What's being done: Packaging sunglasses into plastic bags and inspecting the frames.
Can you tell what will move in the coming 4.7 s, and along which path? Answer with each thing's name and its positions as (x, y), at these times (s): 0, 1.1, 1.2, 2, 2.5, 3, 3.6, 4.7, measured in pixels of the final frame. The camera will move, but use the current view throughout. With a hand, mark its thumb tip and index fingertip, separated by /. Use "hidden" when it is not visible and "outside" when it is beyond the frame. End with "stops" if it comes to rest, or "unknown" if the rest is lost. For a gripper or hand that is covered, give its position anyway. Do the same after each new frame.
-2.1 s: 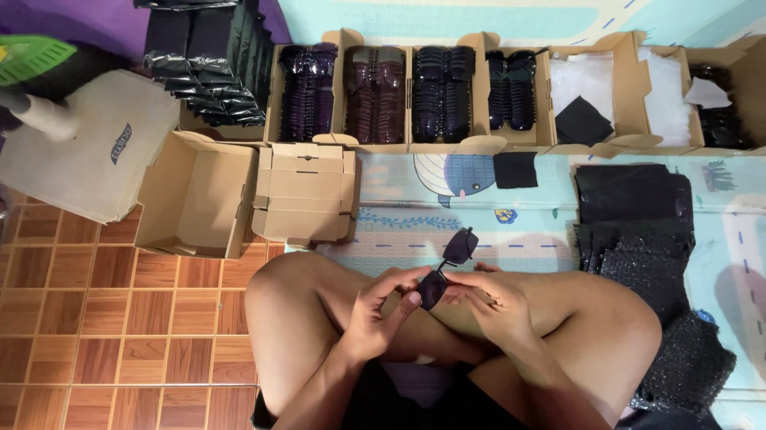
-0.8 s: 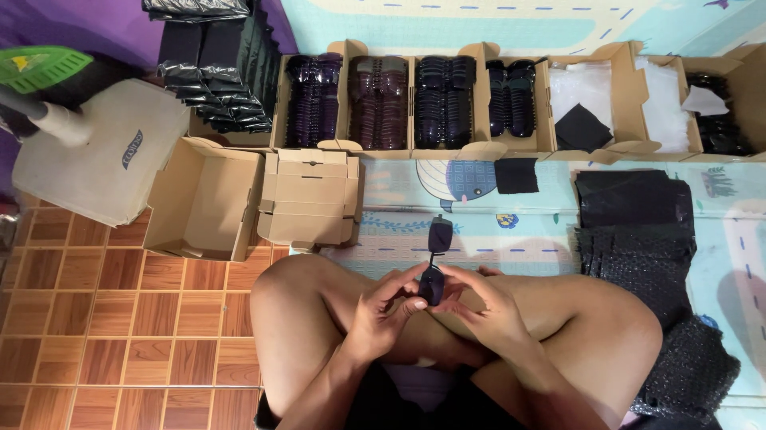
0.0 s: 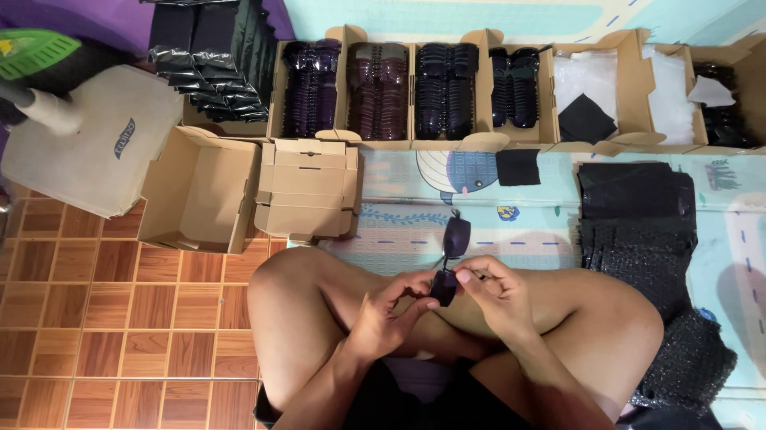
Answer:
black sunglasses: (449, 263) (460, 281) (460, 283) (468, 265) (464, 269) (453, 274) (451, 269) (443, 266)
left hand: (435, 302)/(434, 285) (427, 299)/(438, 287) (426, 297)/(438, 289) (445, 317)/(441, 274) (434, 296)/(450, 275) (442, 299)/(445, 331) (435, 298)/(407, 319) (440, 293)/(414, 313)
right hand: (462, 275)/(459, 272) (456, 284)/(455, 274) (458, 287)/(456, 277) (469, 271)/(467, 263) (464, 273)/(460, 268) (457, 273)/(462, 286) (459, 271)/(469, 250) (436, 270)/(451, 291)

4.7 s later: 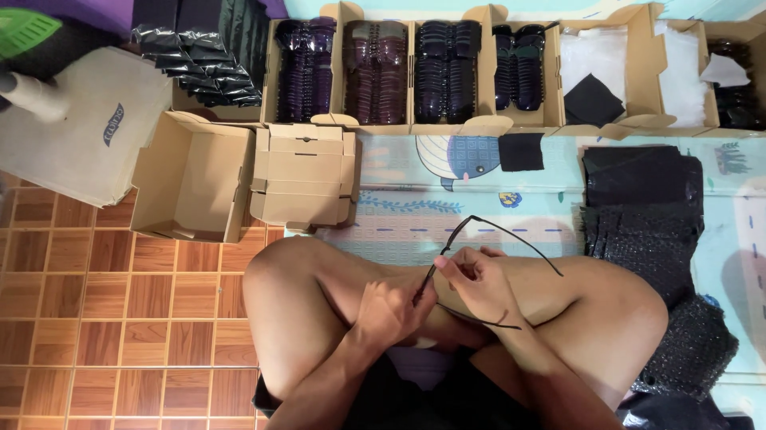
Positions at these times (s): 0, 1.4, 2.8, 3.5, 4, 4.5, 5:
black sunglasses: (443, 254) (444, 260) (453, 256) (462, 262) (441, 248) (437, 262) (434, 271)
left hand: (440, 282)/(413, 302) (434, 291)/(405, 307) (443, 283)/(437, 261) (442, 284)/(446, 274) (418, 265)/(426, 239) (436, 282)/(435, 252) (437, 279)/(437, 257)
right hand: (435, 258)/(451, 280) (456, 261)/(447, 282) (451, 256)/(457, 264) (487, 234)/(483, 262) (458, 261)/(454, 259) (433, 273)/(437, 275) (442, 271)/(443, 264)

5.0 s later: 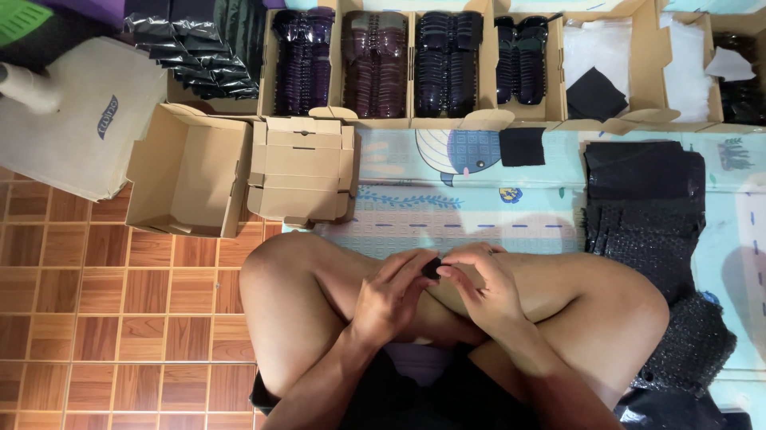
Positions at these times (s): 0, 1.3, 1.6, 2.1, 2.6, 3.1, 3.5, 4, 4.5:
black sunglasses: (433, 268) (408, 253) (409, 243) (423, 248) (431, 258) (415, 237) (413, 231) (417, 231) (421, 234)
left hand: (436, 276)/(437, 254) (391, 251)/(385, 225) (392, 253)/(389, 232) (409, 267)/(421, 254) (423, 274)/(443, 266) (422, 267)/(429, 255) (409, 261)/(404, 237) (411, 267)/(406, 239) (411, 263)/(411, 243)
right hand: (441, 268)/(443, 261) (475, 250)/(478, 245) (485, 249)/(484, 237) (471, 254)/(476, 245) (446, 267)/(454, 261) (438, 272)/(438, 254) (431, 277)/(428, 261) (425, 281)/(426, 265) (424, 281)/(424, 266)

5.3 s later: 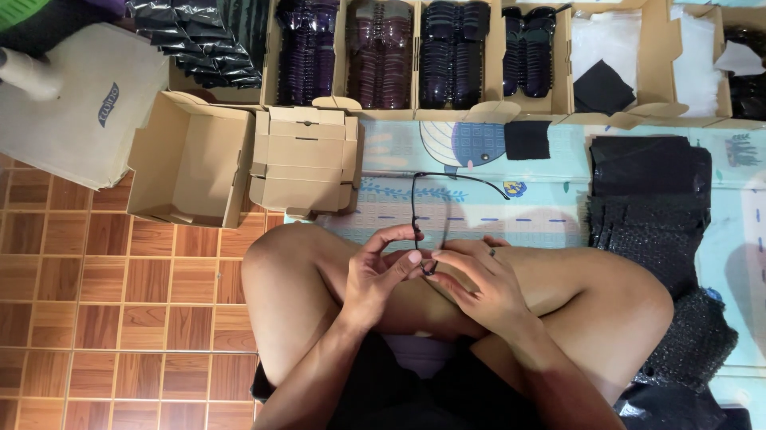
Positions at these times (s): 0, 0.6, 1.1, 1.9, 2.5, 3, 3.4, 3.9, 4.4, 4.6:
black sunglasses: (416, 225) (421, 226) (413, 224) (399, 226) (410, 227) (409, 236) (421, 238) (445, 235) (427, 230) (424, 231)
left hand: (416, 255)/(415, 233) (416, 254)/(413, 232) (413, 252)/(413, 228) (412, 250)/(406, 233) (414, 255)/(415, 232) (421, 260)/(415, 241) (411, 259)/(414, 244) (434, 265)/(433, 238) (413, 254)/(414, 236) (409, 255)/(411, 241)
right hand: (435, 271)/(433, 253) (431, 271)/(433, 250) (425, 272)/(422, 238) (438, 266)/(449, 231) (434, 273)/(446, 242) (458, 258)/(463, 262) (437, 264)/(427, 261) (439, 260)/(434, 242) (426, 263)/(422, 259) (433, 268)/(420, 255)

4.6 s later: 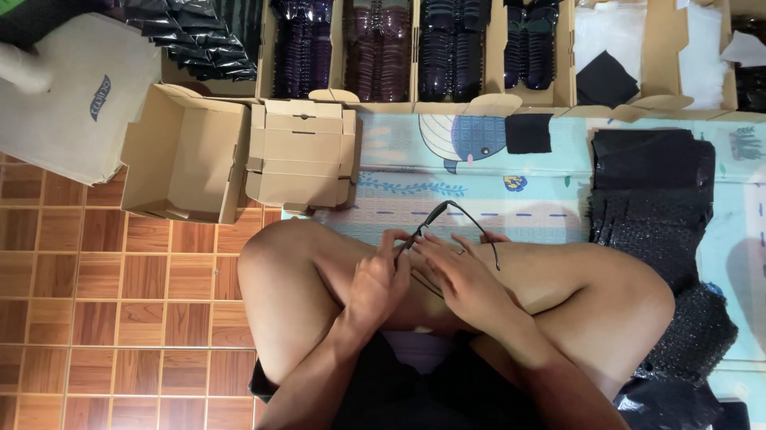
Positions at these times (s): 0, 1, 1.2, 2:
black sunglasses: (423, 227) (441, 224) (442, 227) (449, 225)
left hand: (407, 251)/(409, 237) (438, 268)/(437, 261) (435, 266)/(441, 273) (439, 270)/(435, 293)
right hand: (432, 265)/(419, 252) (443, 248)/(446, 249) (451, 244)/(447, 254) (465, 262)/(455, 275)

